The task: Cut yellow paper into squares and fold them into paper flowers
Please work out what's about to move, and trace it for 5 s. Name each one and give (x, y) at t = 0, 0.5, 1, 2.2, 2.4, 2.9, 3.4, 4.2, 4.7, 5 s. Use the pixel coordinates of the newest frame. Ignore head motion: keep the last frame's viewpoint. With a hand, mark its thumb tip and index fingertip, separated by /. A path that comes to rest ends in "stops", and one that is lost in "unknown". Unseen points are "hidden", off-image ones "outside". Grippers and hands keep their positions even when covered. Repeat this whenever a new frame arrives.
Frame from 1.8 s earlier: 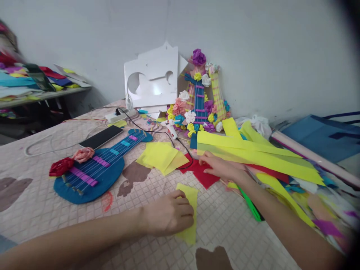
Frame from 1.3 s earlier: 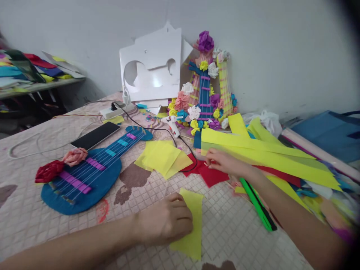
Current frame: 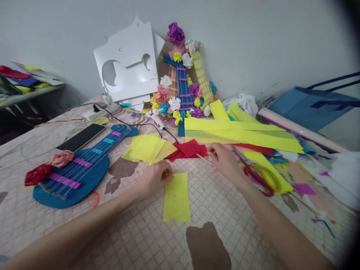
small yellow paper sheet: (177, 197) (186, 193) (183, 193) (193, 193) (193, 191) (195, 193) (198, 188) (195, 189) stops
left hand: (169, 177)/(170, 177) (179, 174)/(176, 174) (179, 173)/(180, 167) (182, 206)/(187, 207) (177, 178)/(182, 176) (188, 220)/(195, 193) (189, 205)/(190, 205) (190, 204)/(190, 205) (190, 204)/(189, 202) (189, 201)/(188, 202)
right hand: (210, 154)/(206, 154) (204, 188)/(194, 183) (201, 201)/(195, 203) (206, 206)/(202, 209) (206, 204)/(203, 207) (208, 207)/(202, 207) (209, 205)/(207, 208) (206, 205)/(205, 208) (204, 203)/(204, 207) (203, 202)/(203, 205)

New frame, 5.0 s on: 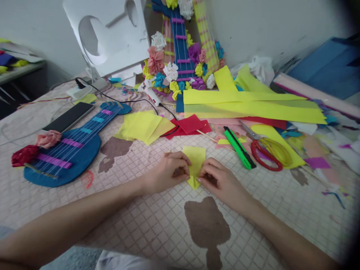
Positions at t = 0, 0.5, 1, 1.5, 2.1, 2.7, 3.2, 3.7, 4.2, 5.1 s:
left hand: (187, 178)/(186, 178) (187, 176)/(187, 177) (186, 175)/(187, 178) (186, 176)/(187, 177) (189, 176)/(190, 178) (188, 186)/(191, 178) (192, 185)/(193, 174) (188, 181)/(186, 180) (188, 178)/(188, 178) (187, 176)/(189, 177)
right hand: (203, 178)/(202, 181) (202, 177)/(203, 181) (201, 178)/(202, 181) (201, 178)/(202, 180) (201, 177)/(198, 180) (200, 187)/(198, 180) (202, 183)/(198, 176) (205, 181)/(203, 184) (202, 178)/(202, 180) (202, 178)/(198, 180)

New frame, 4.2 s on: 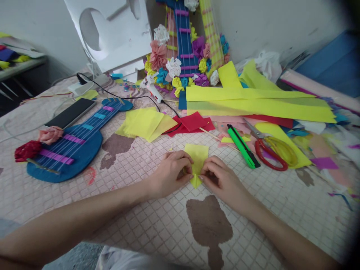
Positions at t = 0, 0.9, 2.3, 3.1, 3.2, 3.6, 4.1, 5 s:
small yellow paper sheet: (197, 164) (196, 162) (197, 159) (198, 160) (197, 159) (196, 161) (202, 172) (200, 184)
left hand: (190, 176)/(190, 176) (189, 174)/(192, 175) (192, 182)/(198, 183) (196, 184)/(200, 179) (199, 184)/(199, 179) (197, 184)/(200, 177) (169, 149)/(172, 148) (169, 144)/(170, 148)
right hand: (205, 176)/(204, 179) (204, 176)/(201, 178) (199, 181)/(200, 178) (209, 171)/(209, 168) (206, 175)/(206, 170) (205, 157)/(203, 152) (210, 156)/(212, 159) (206, 168)/(208, 169)

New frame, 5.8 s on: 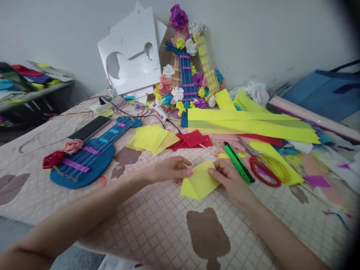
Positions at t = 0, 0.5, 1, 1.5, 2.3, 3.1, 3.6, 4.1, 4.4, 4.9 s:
small yellow paper sheet: (200, 181) (192, 189) (190, 192) (190, 191) (191, 177) (187, 182) stops
left hand: (193, 173)/(191, 168) (185, 175)/(183, 175) (168, 142)/(169, 142) (172, 129)/(174, 129) (185, 209)/(191, 182) (177, 187)/(182, 186) (179, 187)/(180, 191) stops
right hand: (208, 170)/(210, 172) (203, 180)/(201, 168) (201, 187)/(197, 189) (202, 188)/(197, 190) (201, 182)/(200, 180) (201, 193)/(194, 193) (197, 190)/(197, 192) (198, 194)/(196, 195) (195, 191)/(194, 193) (194, 190)/(195, 191)

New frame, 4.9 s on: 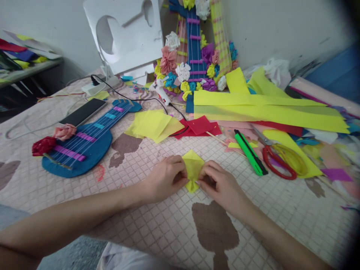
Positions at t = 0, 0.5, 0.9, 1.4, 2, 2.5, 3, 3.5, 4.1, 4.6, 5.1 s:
left hand: (185, 178)/(183, 180) (184, 177)/(184, 179) (185, 177)/(184, 179) (189, 177)/(189, 179) (190, 194)/(190, 178) (187, 187)/(187, 182) (188, 183)/(185, 183) (187, 180)/(184, 180) (187, 179)/(186, 179) (189, 180)/(189, 180) (192, 198)/(190, 180)
right hand: (200, 181)/(202, 183) (199, 180)/(200, 182) (199, 180)/(200, 182) (200, 180)/(197, 183) (200, 191)/(197, 182) (202, 188)/(200, 184) (201, 187)/(201, 189) (201, 183)/(203, 186) (201, 182)/(201, 184) (202, 183)/(199, 184) (201, 192)/(199, 185)

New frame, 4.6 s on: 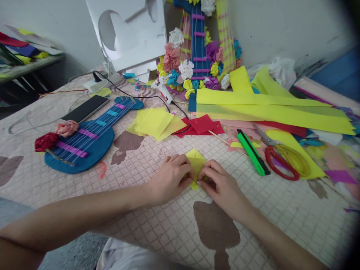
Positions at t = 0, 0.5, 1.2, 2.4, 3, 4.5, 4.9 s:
small yellow paper sheet: (195, 167) (195, 169) (194, 167) (195, 166) (194, 168) (194, 172) (199, 153)
left hand: (191, 179)/(191, 179) (194, 196)/(192, 179) (183, 170)/(190, 172) (210, 189)/(202, 181) (202, 178)/(204, 183) (191, 158)/(188, 156) (192, 162)/(191, 150)
right hand: (203, 182)/(201, 183) (203, 191)/(201, 183) (196, 186)/(199, 181) (203, 178)/(208, 184) (203, 177)/(207, 185) (203, 158)/(205, 159) (214, 151)/(216, 154)

